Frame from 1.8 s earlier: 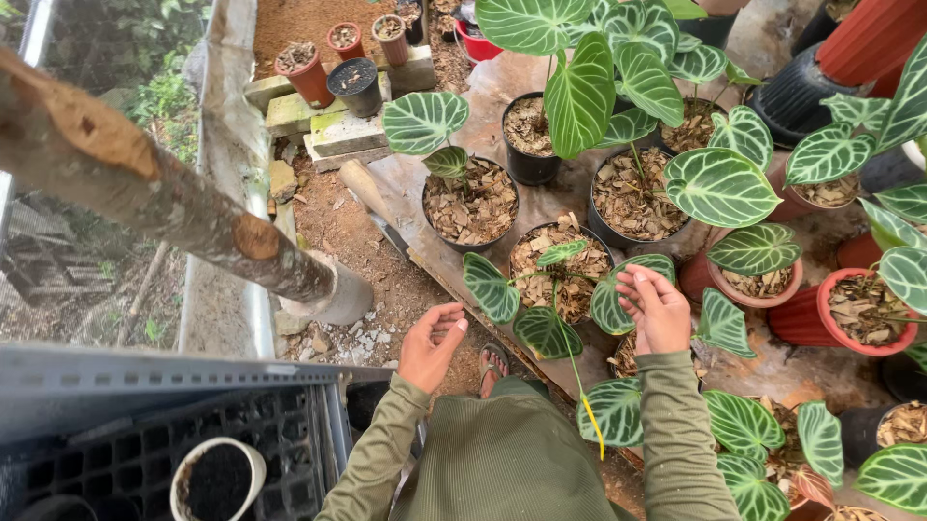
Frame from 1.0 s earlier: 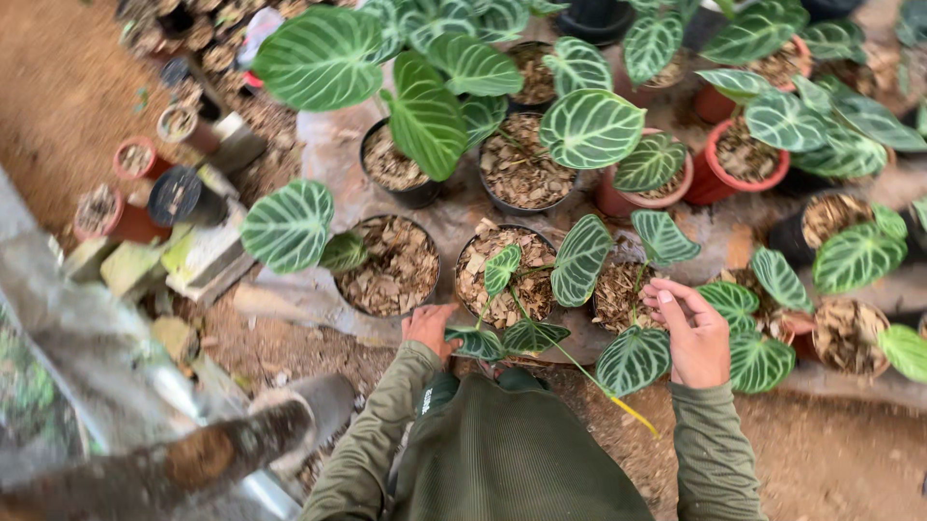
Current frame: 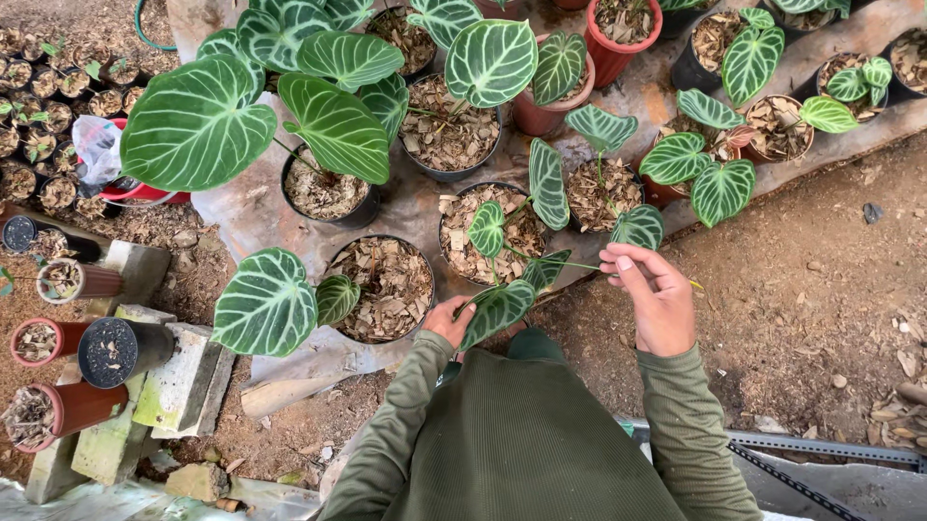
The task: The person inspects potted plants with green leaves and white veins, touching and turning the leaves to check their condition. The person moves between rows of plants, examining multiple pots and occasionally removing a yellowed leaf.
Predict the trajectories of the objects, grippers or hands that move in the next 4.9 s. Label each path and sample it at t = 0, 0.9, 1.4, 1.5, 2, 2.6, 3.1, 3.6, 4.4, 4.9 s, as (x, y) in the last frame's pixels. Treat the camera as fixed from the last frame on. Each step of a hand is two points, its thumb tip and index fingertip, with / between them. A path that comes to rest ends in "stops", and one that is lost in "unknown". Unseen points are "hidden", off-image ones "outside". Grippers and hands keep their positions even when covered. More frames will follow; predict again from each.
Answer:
left hand: (473, 305)/(473, 300) (474, 313)/(473, 303) (466, 315)/(466, 302) (464, 312)/(466, 300) (437, 313)/(443, 308) (439, 309)/(442, 309) (440, 313)/(447, 304) (462, 300)/(463, 291) (448, 293)/(449, 295) (406, 292)/(409, 290)
right hand: (623, 261)/(613, 247) (611, 264)/(601, 248) (607, 265)/(598, 250) (605, 266)/(596, 251) (604, 262)/(596, 248) (621, 250)/(611, 258) (601, 223)/(586, 215) (574, 226)/(562, 215) (541, 220)/(527, 219) (523, 213)/(513, 210)

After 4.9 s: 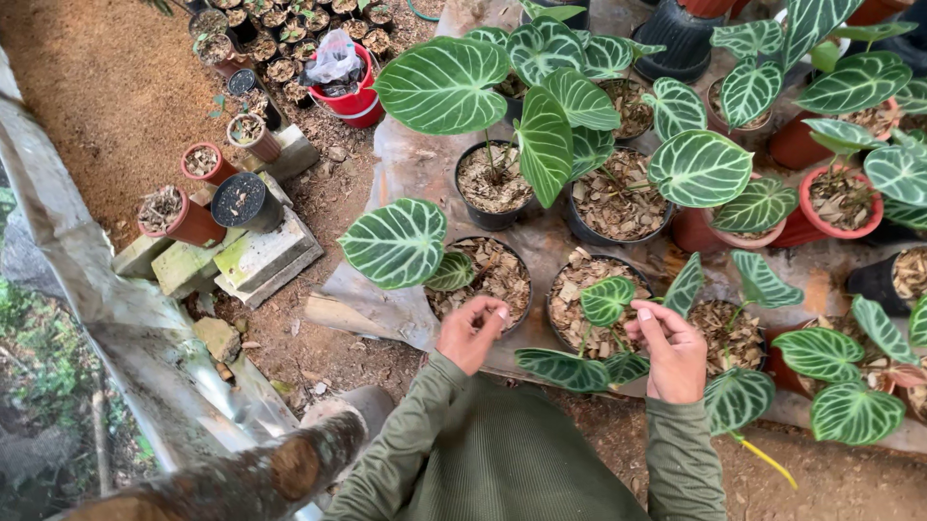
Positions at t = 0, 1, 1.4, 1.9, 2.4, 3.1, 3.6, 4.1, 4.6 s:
left hand: (505, 311)/(507, 312) (398, 242)/(406, 246) (370, 234)/(383, 238) (359, 245)/(370, 246) (383, 259)/(393, 259) (373, 257)/(383, 260) (396, 223)/(405, 227) (344, 229)/(355, 232) (313, 246)/(326, 252)
right hand: (645, 313)/(636, 304) (581, 336)/(584, 325) (574, 321)/(574, 311) (582, 292)/(580, 282) (588, 297)/(583, 287) (577, 293)/(574, 283) (566, 308)/(568, 296) (522, 279)/(525, 269) (513, 269)/(518, 258)

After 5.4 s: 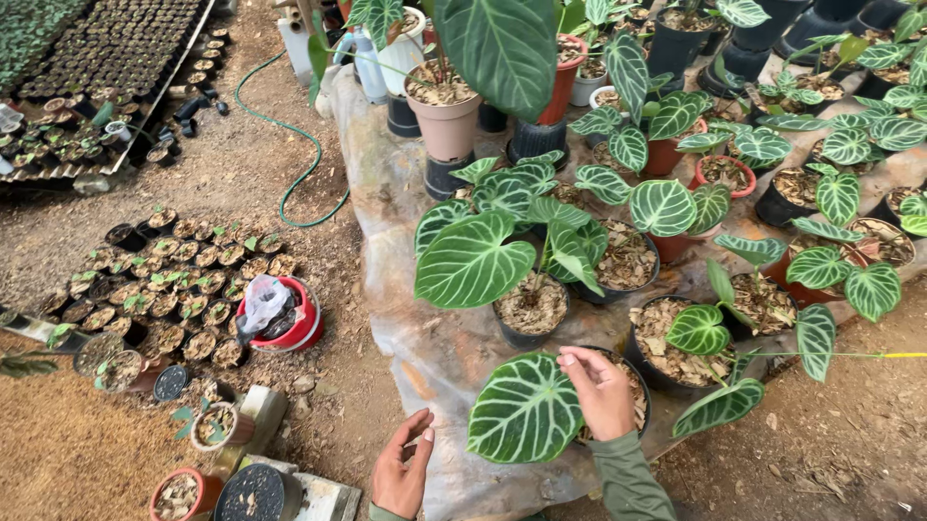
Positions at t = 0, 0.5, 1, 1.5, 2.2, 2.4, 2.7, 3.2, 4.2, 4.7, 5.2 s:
left hand: (429, 434)/(425, 412) (481, 417)/(470, 389) (494, 423)/(486, 395) (453, 446)/(449, 415) (424, 456)/(428, 429) (429, 449)/(434, 421) (406, 447)/(411, 420) (373, 464)/(375, 434) (368, 434)/(372, 406) (363, 386)/(367, 366) (387, 337)/(390, 319)
right hand: (568, 359)/(562, 351) (579, 361)/(571, 351) (600, 361)/(593, 352) (646, 371)/(642, 362) (655, 447)/(651, 434) (632, 449)/(630, 434) (596, 434)/(593, 420) (513, 418)/(510, 405) (485, 414)/(483, 404) (464, 358)/(461, 350) (463, 310)/(461, 303)

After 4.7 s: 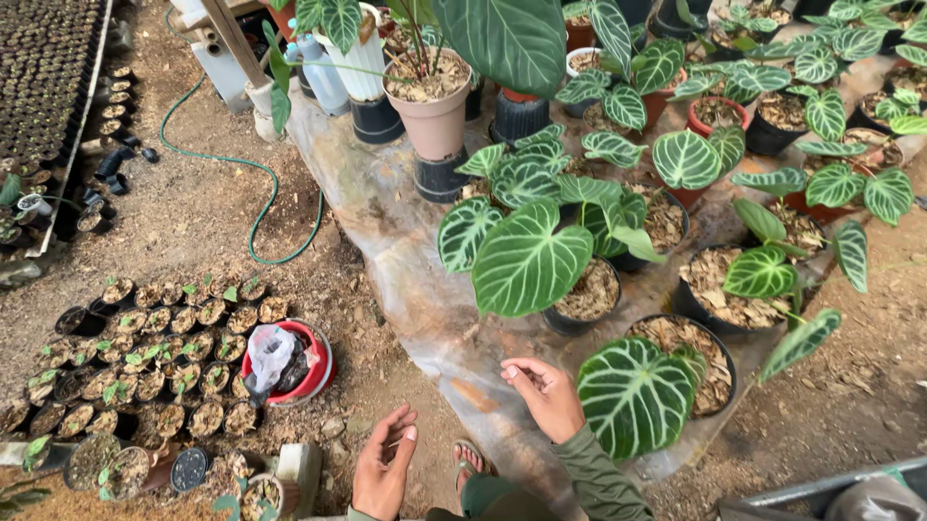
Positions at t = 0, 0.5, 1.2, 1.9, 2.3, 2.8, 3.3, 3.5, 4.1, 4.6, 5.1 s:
left hand: (412, 433)/(407, 409) (424, 373)/(418, 352) (435, 334)/(432, 313) (423, 306)/(424, 290) (403, 277)/(406, 261) (370, 277)/(372, 262) (334, 285)/(333, 271) (331, 280)/(330, 268) (307, 253)/(302, 241) (302, 217)/(294, 209) (296, 204)/(289, 198)
right hand: (514, 373)/(506, 365) (501, 324)/(493, 317) (520, 294)/(514, 289) (508, 277)/(503, 273) (488, 261)/(485, 258) (471, 255)/(470, 253) (432, 223)/(431, 222) (426, 219)/(424, 218) (407, 191)/(404, 191) (377, 153)/(373, 155) (347, 157)/(344, 156)

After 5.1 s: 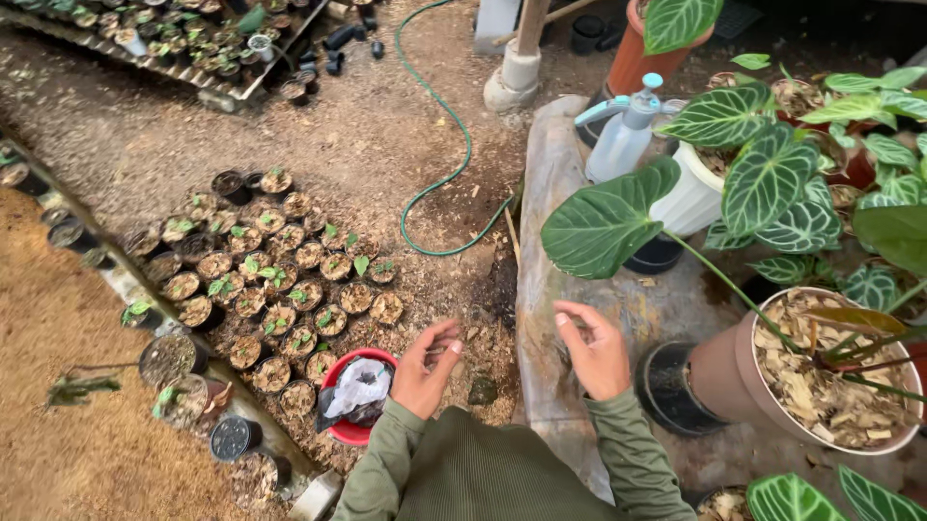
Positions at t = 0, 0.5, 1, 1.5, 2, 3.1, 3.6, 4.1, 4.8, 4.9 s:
left hand: (457, 349)/(455, 323) (451, 308)/(445, 278) (445, 268)/(445, 241) (410, 231)/(411, 208) (387, 220)/(384, 202) (439, 123)/(439, 115) (472, 87)/(477, 79) (482, 54)/(492, 50) (482, 62)/(496, 61) (484, 61)/(498, 60)
right hand: (561, 321)/(557, 308) (529, 312)/(540, 275) (501, 285)/(513, 248) (485, 224)/(500, 198) (465, 163)/(474, 141) (513, 88)/(515, 80) (545, 91)/(547, 91) (554, 85)/(558, 85) (552, 107)/(552, 112) (559, 105)/(559, 109)

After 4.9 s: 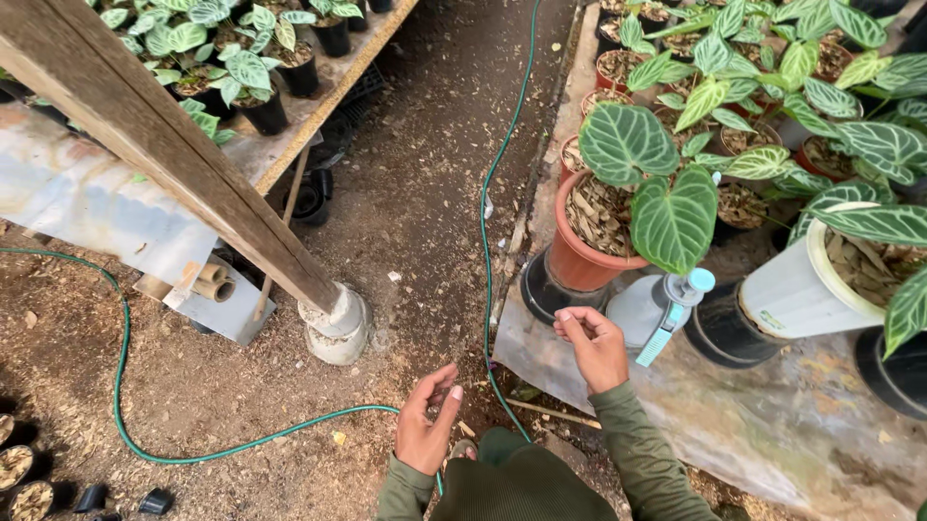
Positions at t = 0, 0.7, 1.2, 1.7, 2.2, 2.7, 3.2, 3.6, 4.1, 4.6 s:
left hand: (456, 393)/(452, 367) (515, 310)/(510, 289) (580, 248)/(576, 233) (606, 229)/(597, 207) (603, 233)/(600, 215) (598, 224)/(593, 216) (596, 232)/(590, 220) (599, 232)/(594, 220) (589, 226)/(584, 224) (592, 227)/(586, 217)
right hand: (566, 318)/(559, 316) (665, 268)/(656, 262) (722, 280)/(715, 275) (746, 280)/(739, 277) (743, 263)/(736, 259) (725, 250)/(717, 248) (718, 257)/(710, 254) stops

